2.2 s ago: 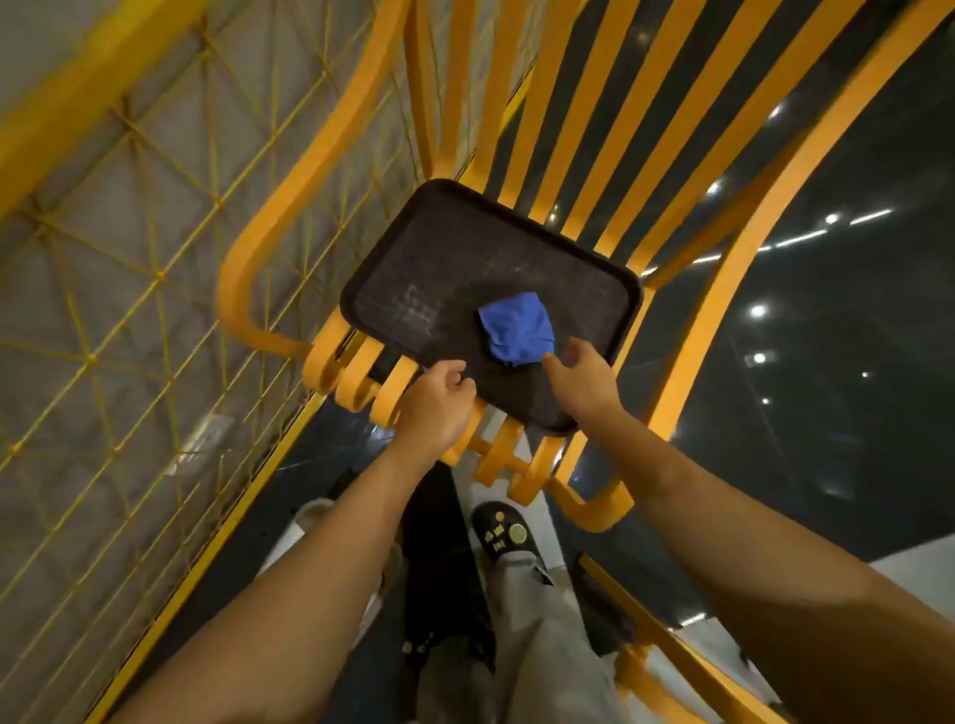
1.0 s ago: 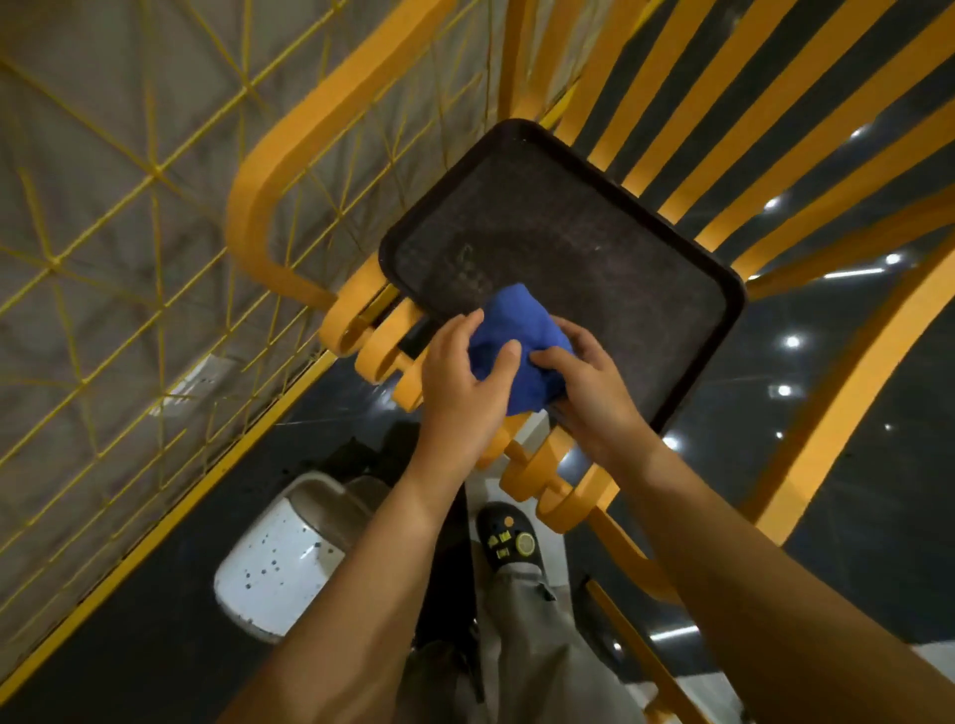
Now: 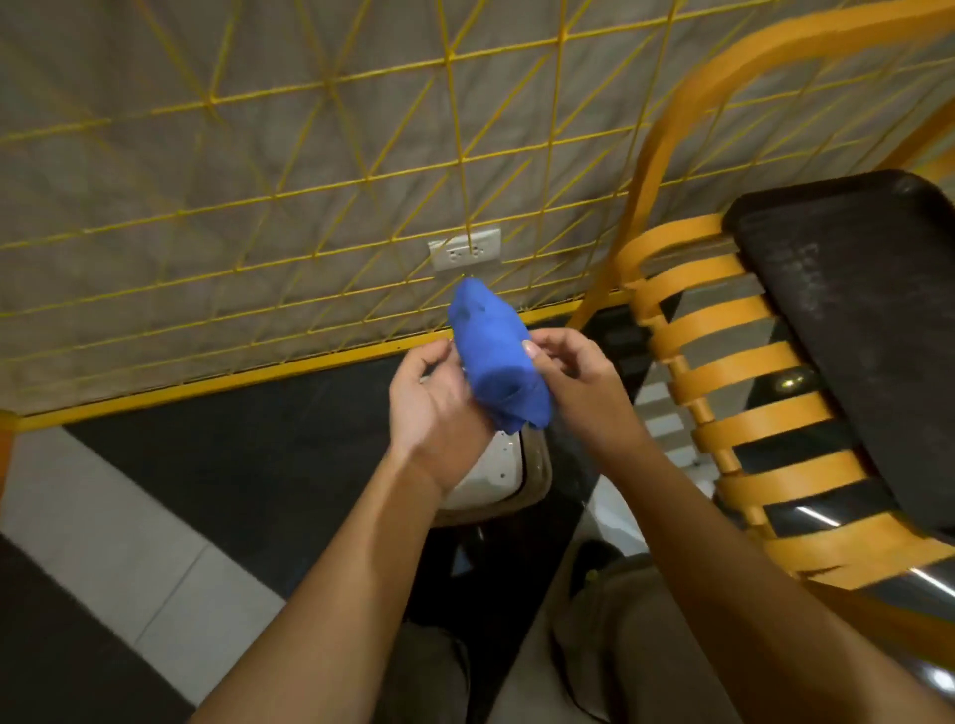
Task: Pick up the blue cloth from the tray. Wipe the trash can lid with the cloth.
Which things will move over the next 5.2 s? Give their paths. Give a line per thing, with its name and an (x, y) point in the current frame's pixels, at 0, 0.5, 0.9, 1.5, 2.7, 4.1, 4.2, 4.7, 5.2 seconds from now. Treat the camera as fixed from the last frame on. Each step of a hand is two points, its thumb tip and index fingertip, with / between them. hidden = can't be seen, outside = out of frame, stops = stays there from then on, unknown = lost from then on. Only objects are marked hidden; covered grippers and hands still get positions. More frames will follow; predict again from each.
blue cloth: (497, 357) (425, 488) (374, 524) (417, 459) (462, 397) (402, 389) (425, 389) (442, 408) (433, 382)
left hand: (464, 337)/(503, 325) (379, 473)/(446, 478) (337, 528)/(368, 506) (429, 446)/(412, 434) (464, 411)/(453, 383) (406, 388)/(391, 397) (430, 396)/(418, 388) (446, 418)/(433, 395) (433, 385)/(418, 379)
right hand: (521, 346)/(522, 338) (543, 435)/(556, 385) (532, 486)/(545, 436) (511, 456)/(521, 404) (486, 445)/(488, 373) stops

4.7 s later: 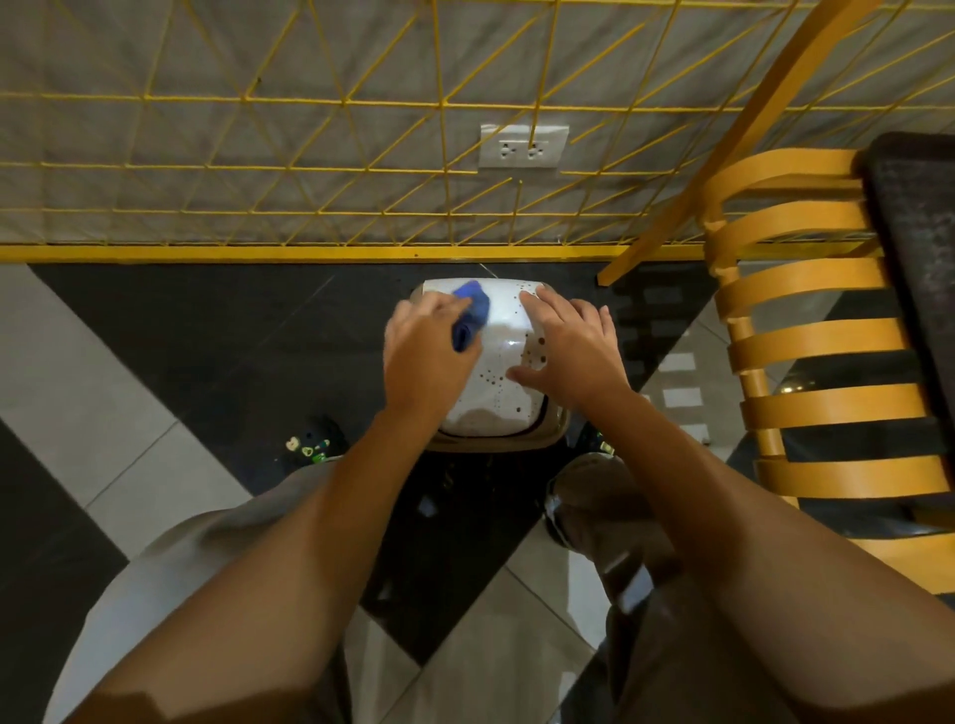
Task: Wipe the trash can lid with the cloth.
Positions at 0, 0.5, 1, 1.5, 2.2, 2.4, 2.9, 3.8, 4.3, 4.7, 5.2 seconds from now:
blue cloth: (469, 315) (462, 283) (458, 277) (437, 300) (494, 390) (467, 398) (512, 347) (558, 310) (540, 279) (538, 280) (538, 293)
left hand: (473, 325)/(462, 296) (464, 283)/(446, 276) (459, 263)/(435, 267) (439, 312)/(424, 293) (507, 391)/(490, 401) (483, 365)/(469, 372) (488, 327)/(477, 321) (479, 339)/(468, 270) stops
right hand: (506, 368)/(527, 286) (508, 368)/(527, 287) (506, 369)/(525, 288) (506, 368)/(526, 287) (513, 362)/(527, 288) (511, 355)/(527, 282) (530, 305)/(484, 328) (548, 277)/(559, 261) (536, 257)/(548, 241) (534, 269)/(542, 248) (537, 295)/(546, 263)

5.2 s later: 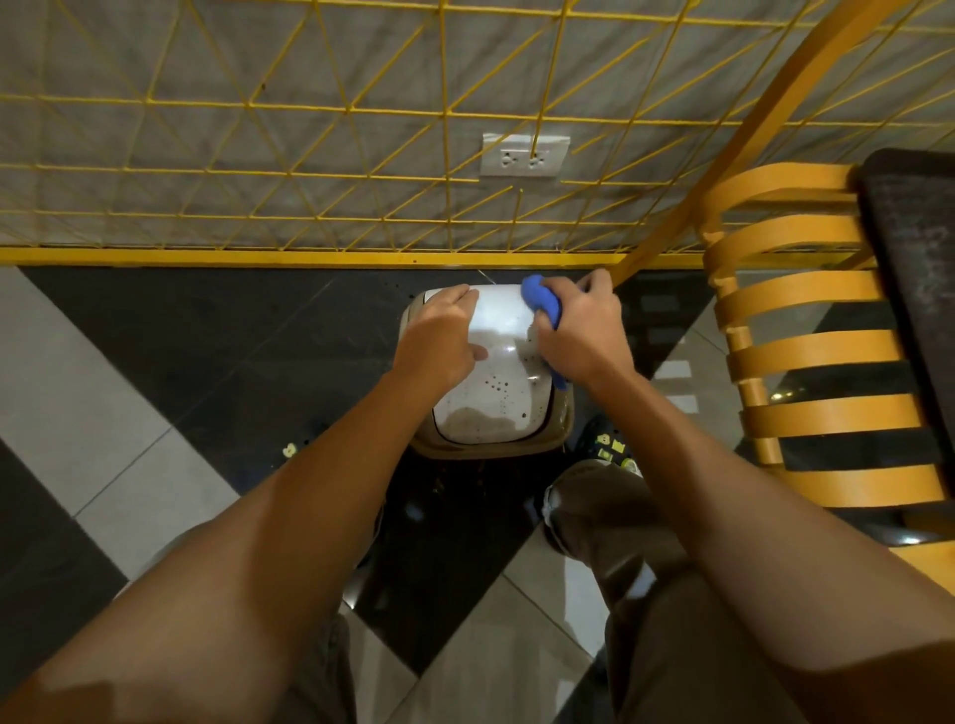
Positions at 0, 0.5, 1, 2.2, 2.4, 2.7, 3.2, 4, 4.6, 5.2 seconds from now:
blue cloth: (542, 302) (527, 340) (539, 360) (564, 351) (559, 375) (557, 318) (538, 359) (488, 380) (450, 393) (446, 372)
left hand: (483, 348)/(470, 279) (482, 345)/(469, 278) (482, 343)/(470, 276) (483, 343)/(469, 279) (483, 343)/(469, 279) (483, 342)/(468, 278) (486, 344)/(471, 281) (468, 320)/(470, 280) (458, 308)/(472, 279) (445, 311)/(470, 273)
right hand: (541, 304)/(549, 272) (525, 352)/(527, 317) (542, 371)/(538, 337) (565, 361)/(566, 330) (563, 387)/(563, 361) (565, 316)/(565, 292) (545, 373)/(541, 344) (492, 405)/(486, 367) (467, 428)/(457, 392) (457, 386)/(448, 354)

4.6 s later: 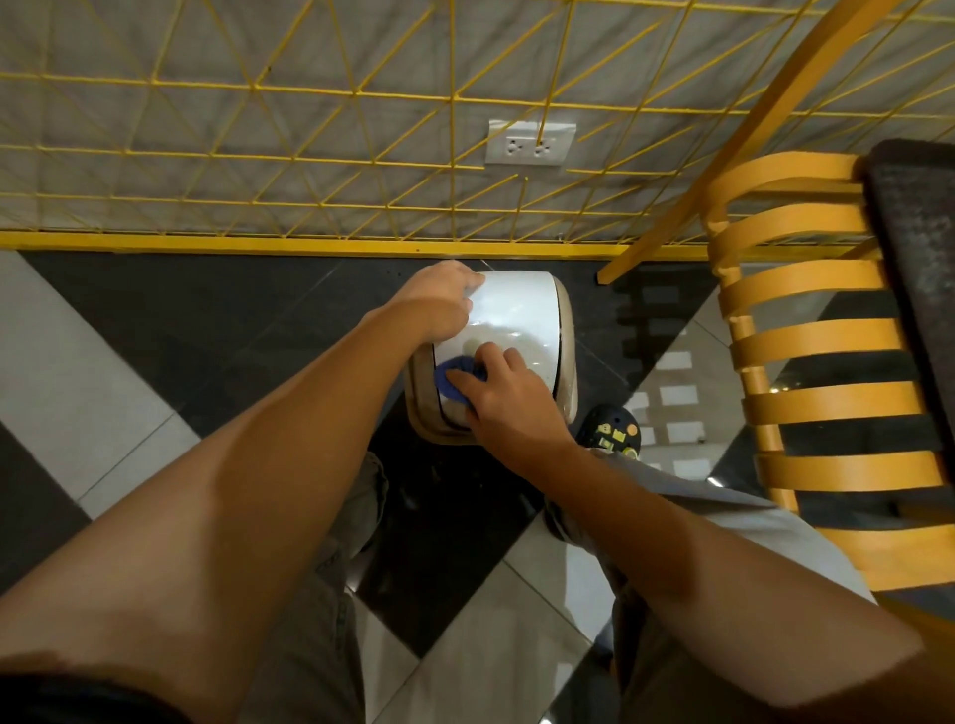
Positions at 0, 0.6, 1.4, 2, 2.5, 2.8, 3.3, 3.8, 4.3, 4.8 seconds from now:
blue cloth: (457, 378) (453, 357) (520, 361) (452, 351) (504, 371) (537, 417) (530, 401) (531, 398) (561, 395) (551, 421)
left hand: (465, 294)/(478, 265) (452, 296)/(477, 259) (475, 262)/(474, 229) (466, 352)/(432, 305) (502, 404)/(510, 334) (515, 437)/(544, 398) (505, 435)/(537, 393) (503, 435)/(530, 394) (544, 411)/(560, 374) (527, 443)/(553, 408)
right hand: (473, 413)/(464, 377) (463, 370)/(455, 339) (527, 333)/(530, 321) (535, 296)/(518, 285) (584, 336)/(536, 281) (581, 332)/(537, 280) (578, 338)/(536, 281) (580, 339)/(537, 281) (571, 340)/(535, 284) (583, 343)/(537, 281)

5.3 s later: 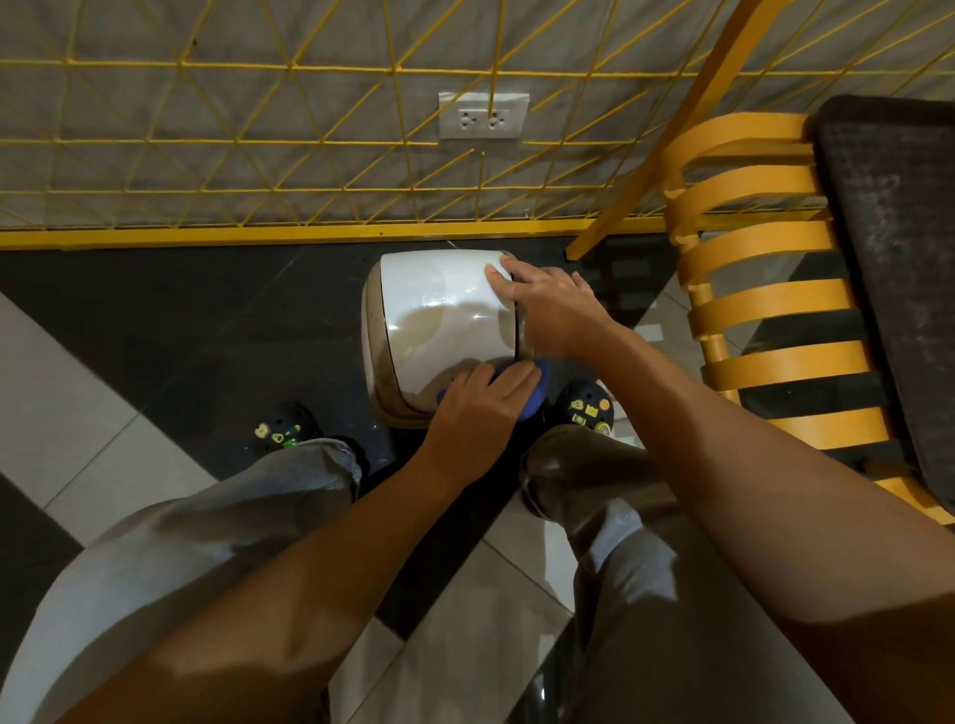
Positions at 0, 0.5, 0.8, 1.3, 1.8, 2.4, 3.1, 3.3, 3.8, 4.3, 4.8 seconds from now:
blue cloth: (524, 387) (528, 388) (525, 396) (501, 393) (471, 400) (433, 398) (414, 408) (443, 414) (460, 419) (417, 395) (446, 389)
left hand: (502, 411)/(525, 369) (504, 406)/(528, 369) (504, 425)/(530, 389) (472, 435)/(491, 388) (446, 439)/(464, 395) (411, 436)/(427, 385) (424, 436)/(419, 379) (447, 440)/(432, 392) (447, 445)/(448, 392) (436, 412)/(400, 368) (439, 366)/(400, 372)
right hand: (534, 320)/(489, 260) (482, 299)/(485, 264) (486, 313)/(487, 263) (493, 328)/(488, 262) (493, 329)/(490, 261) (495, 329)/(492, 260) (494, 327)/(492, 259) (496, 324)/(492, 259) (494, 328)/(490, 260) stops

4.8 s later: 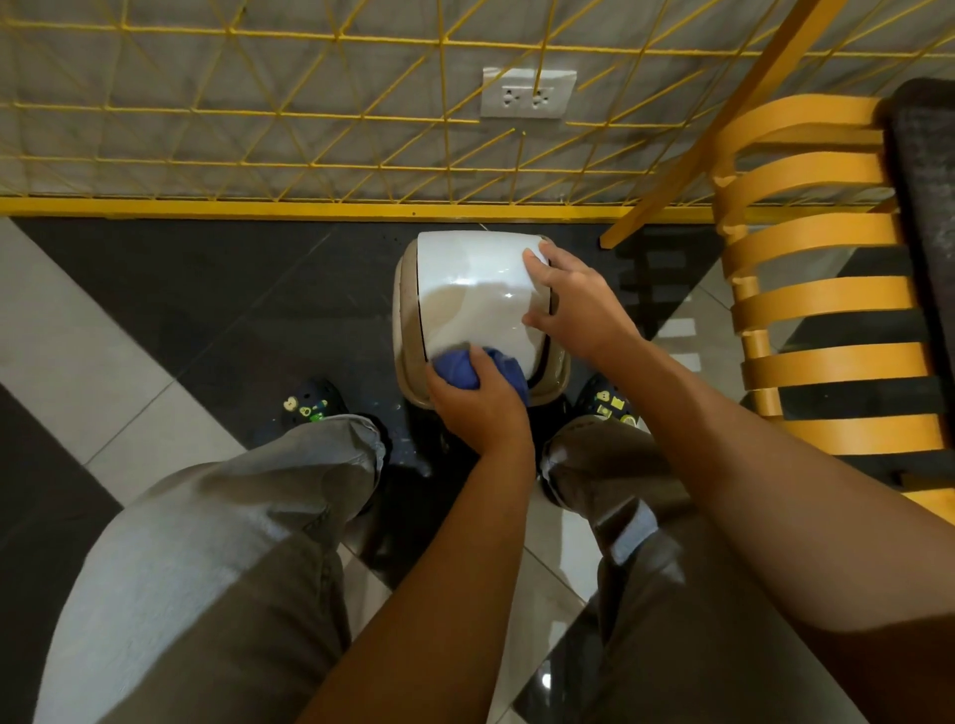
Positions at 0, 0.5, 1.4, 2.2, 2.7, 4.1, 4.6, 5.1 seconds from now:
blue cloth: (479, 370) (477, 358) (483, 370) (499, 387) (490, 423) (432, 410) (411, 384) (384, 240)
left hand: (474, 347)/(433, 351) (484, 342)/(437, 367) (479, 367)/(473, 371) (504, 380)/(496, 377) (481, 453)/(487, 394) (441, 433)/(419, 392) (419, 397)/(410, 386) (397, 266)/(373, 216)
right hand: (526, 316)/(529, 247) (525, 313)/(528, 242) (534, 309)/(527, 244) (538, 313)/(525, 248) (536, 313)/(527, 247) (534, 309)/(523, 240) (514, 308)/(524, 237) (442, 271)/(447, 210)

